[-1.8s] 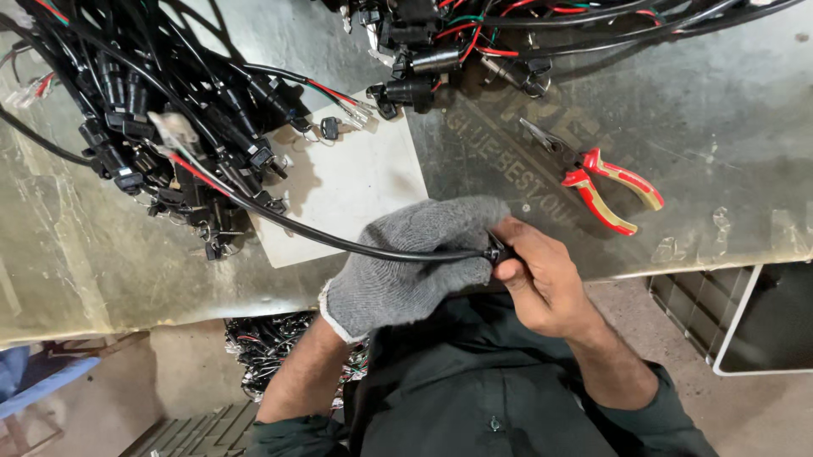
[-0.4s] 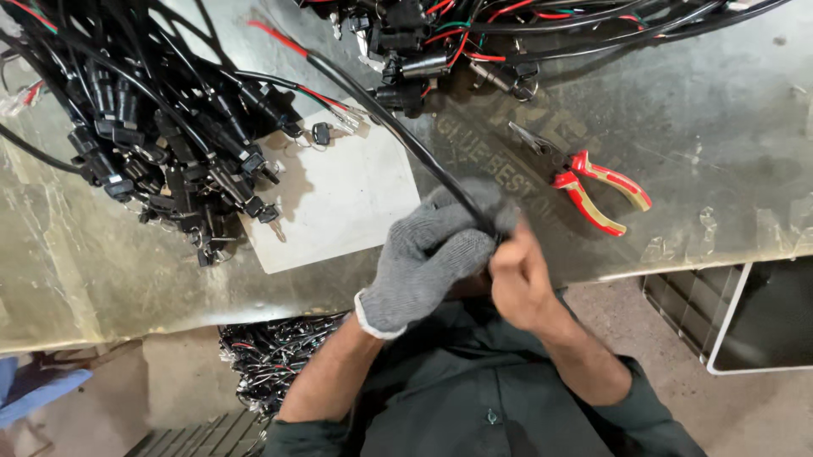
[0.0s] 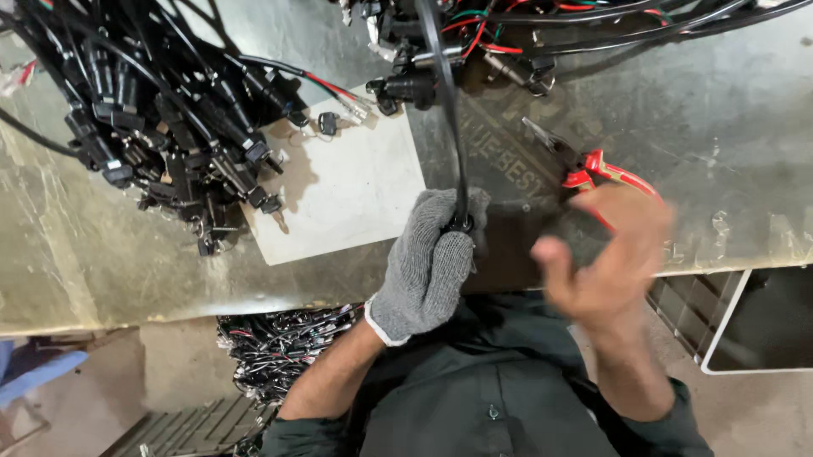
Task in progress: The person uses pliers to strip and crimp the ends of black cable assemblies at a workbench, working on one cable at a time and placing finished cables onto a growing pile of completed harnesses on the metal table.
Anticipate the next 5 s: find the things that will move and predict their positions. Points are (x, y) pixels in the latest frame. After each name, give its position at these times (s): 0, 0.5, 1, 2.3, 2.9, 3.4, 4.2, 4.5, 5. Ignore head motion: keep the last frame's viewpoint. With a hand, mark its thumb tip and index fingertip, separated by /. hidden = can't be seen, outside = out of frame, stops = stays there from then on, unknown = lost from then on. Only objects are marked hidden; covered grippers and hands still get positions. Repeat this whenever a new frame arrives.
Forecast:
red and yellow long-nose pliers: (584, 170) (681, 228) (520, 221) (516, 249) (514, 255) (513, 181) (516, 170) stops
black ignition switch cable: (452, 121) (572, 128) (541, 140) (572, 120) (611, 209) (183, 134) hidden hidden hidden
black ignition switch cable: hidden hidden hidden hidden hidden hidden (573, 118) (535, 219) (425, 277)
left hand: (462, 239)/(467, 204) (483, 268)/(512, 245) (447, 269)/(458, 214) (449, 273)/(456, 214) (486, 339)/(500, 242) (249, 218)/(187, 179) (459, 245)/(459, 191) (461, 278)/(473, 285) (348, 251)/(366, 222)
right hand: (521, 243)/(576, 197) (632, 252)/(605, 200) (522, 228)/(503, 181) (503, 258)/(519, 229) (460, 257)/(499, 244) (478, 202)/(524, 125) (522, 201)/(484, 190) (575, 229)/(519, 233) (432, 292)/(457, 289)

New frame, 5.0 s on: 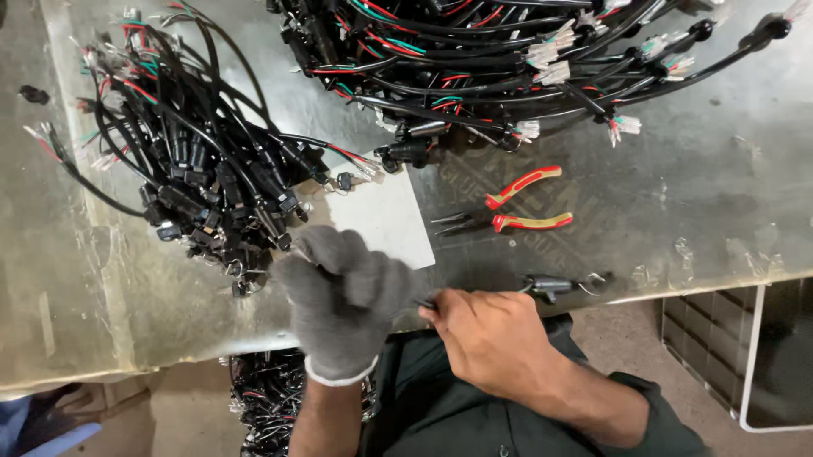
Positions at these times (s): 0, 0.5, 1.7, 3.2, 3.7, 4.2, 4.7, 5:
red and yellow long-nose pliers: (498, 213) (498, 213) (498, 213) (498, 213) (498, 213) (512, 232) (499, 275) (499, 272)
black ignition switch cable: (426, 305) (491, 314) (359, 338) (357, 357) (444, 169) (520, 179) (561, 191) (544, 192)
left hand: (360, 281)/(375, 258) (567, 422)/(577, 374) (465, 302)/(443, 276) (465, 352)/(476, 314) (473, 275)/(476, 234) (434, 272)/(448, 252) (448, 306)/(447, 255) (476, 340)/(458, 246)
right hand: (434, 320)/(455, 317) (719, 394)/(560, 334) (483, 289)/(477, 258) (472, 346)/(479, 353) (519, 254)/(509, 240) (495, 256)/(521, 218) (475, 276)/(493, 252) (469, 297)/(482, 271)

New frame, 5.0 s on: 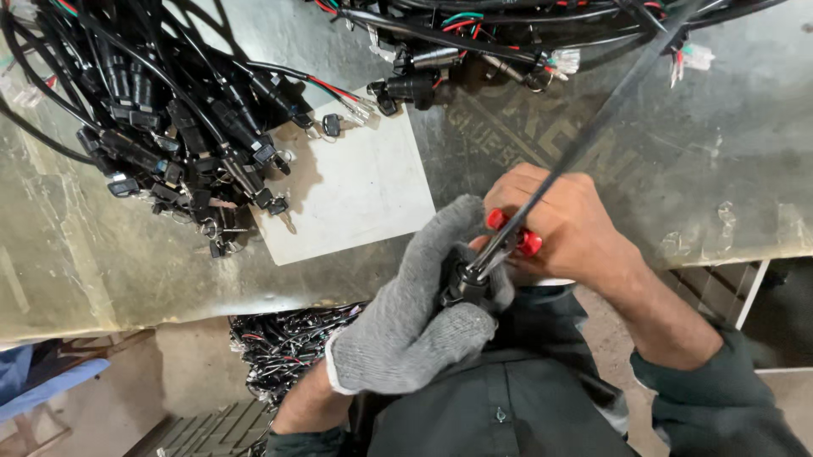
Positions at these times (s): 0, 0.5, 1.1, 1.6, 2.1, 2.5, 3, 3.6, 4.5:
red and yellow long-nose pliers: (512, 232) (513, 238) (506, 258) (523, 254) (516, 243) (505, 184) stops
black ignition switch cable: (584, 142) (610, 202) (586, 153) (638, 243) (611, 198) hidden hidden hidden hidden
black ignition switch cable: hidden hidden hidden hidden hidden hidden (477, 193) (452, 359) (587, 362)
left hand: (485, 317)/(470, 207) (477, 282)/(442, 218) (468, 267)/(446, 204) (490, 335)/(494, 240) (475, 274)/(451, 198) (217, 163)/(64, 138) (399, 222)/(383, 176) (492, 248)/(509, 234) (548, 366)/(557, 326)
right hand: (475, 257)/(491, 230) (476, 230)/(513, 223) (475, 262)/(506, 234) (464, 258)/(502, 239) (488, 240)/(517, 219) (445, 125)/(459, 65) (523, 162)/(508, 155) (460, 369)/(445, 344) outside

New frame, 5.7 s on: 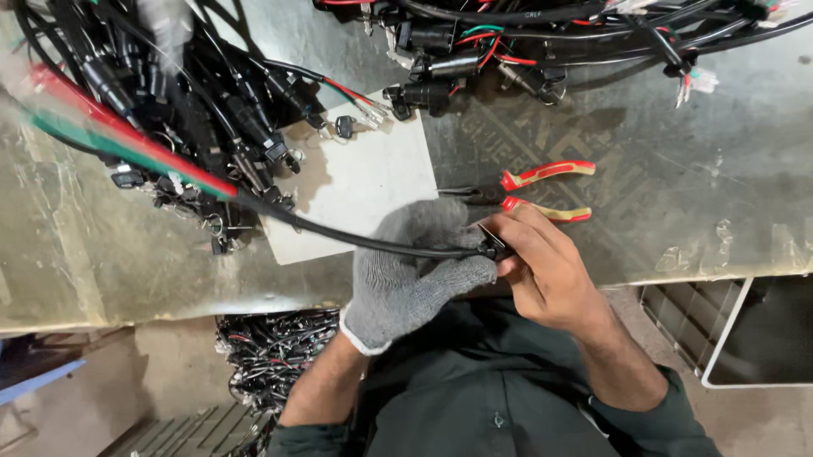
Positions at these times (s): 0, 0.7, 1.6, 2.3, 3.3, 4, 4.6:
red and yellow long-nose pliers: (512, 193) (512, 193) (512, 193) (569, 238) (515, 249) (508, 270) (522, 273)
black ignition switch cable: (311, 228) (406, 139) (422, 123) (562, 121) (551, 132) (579, 154) (626, 196)
left hand: (477, 275)/(458, 225) (473, 247)/(432, 184) (477, 247)/(489, 210) (474, 269)/(494, 228) (492, 289)/(464, 216) (466, 285)/(471, 237) (497, 339)/(504, 252)
right hand: (505, 252)/(489, 222) (491, 253)/(484, 246) (523, 228)/(525, 195) (511, 233)/(515, 221) (500, 246)/(502, 221) (489, 279)/(503, 250) (452, 266)/(497, 251)

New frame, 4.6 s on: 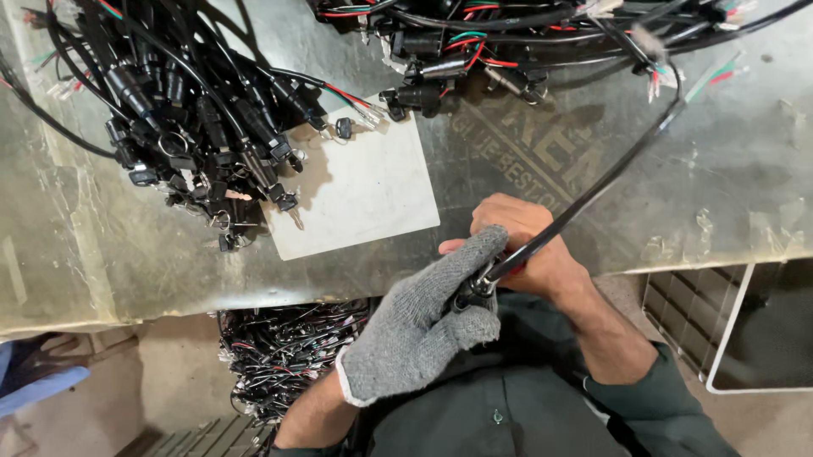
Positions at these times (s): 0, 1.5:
red and yellow long-nose pliers: (513, 264) (499, 197)
pile of black switch cables with keys: (191, 108) (145, 97)
left hand: (489, 324)/(493, 242) (338, 108)/(319, 41)
right hand: (448, 260)/(489, 244) (453, 34)/outside

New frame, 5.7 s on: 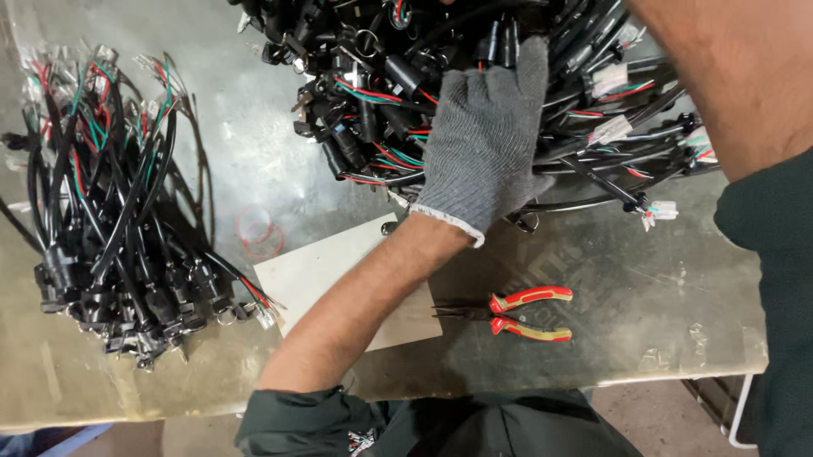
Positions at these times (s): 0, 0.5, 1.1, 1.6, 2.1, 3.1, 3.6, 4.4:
bundle of black switch cables with white connectors: (502, 133) (478, 212) (470, 225) (463, 225) (469, 223) (467, 225) (465, 201) (470, 227)
left hand: (546, 178)/(524, 41) (501, 273)/(486, 181) (491, 282)/(477, 194) (469, 259)/(468, 206) (478, 345)/(484, 311) (497, 343)/(489, 298) stops

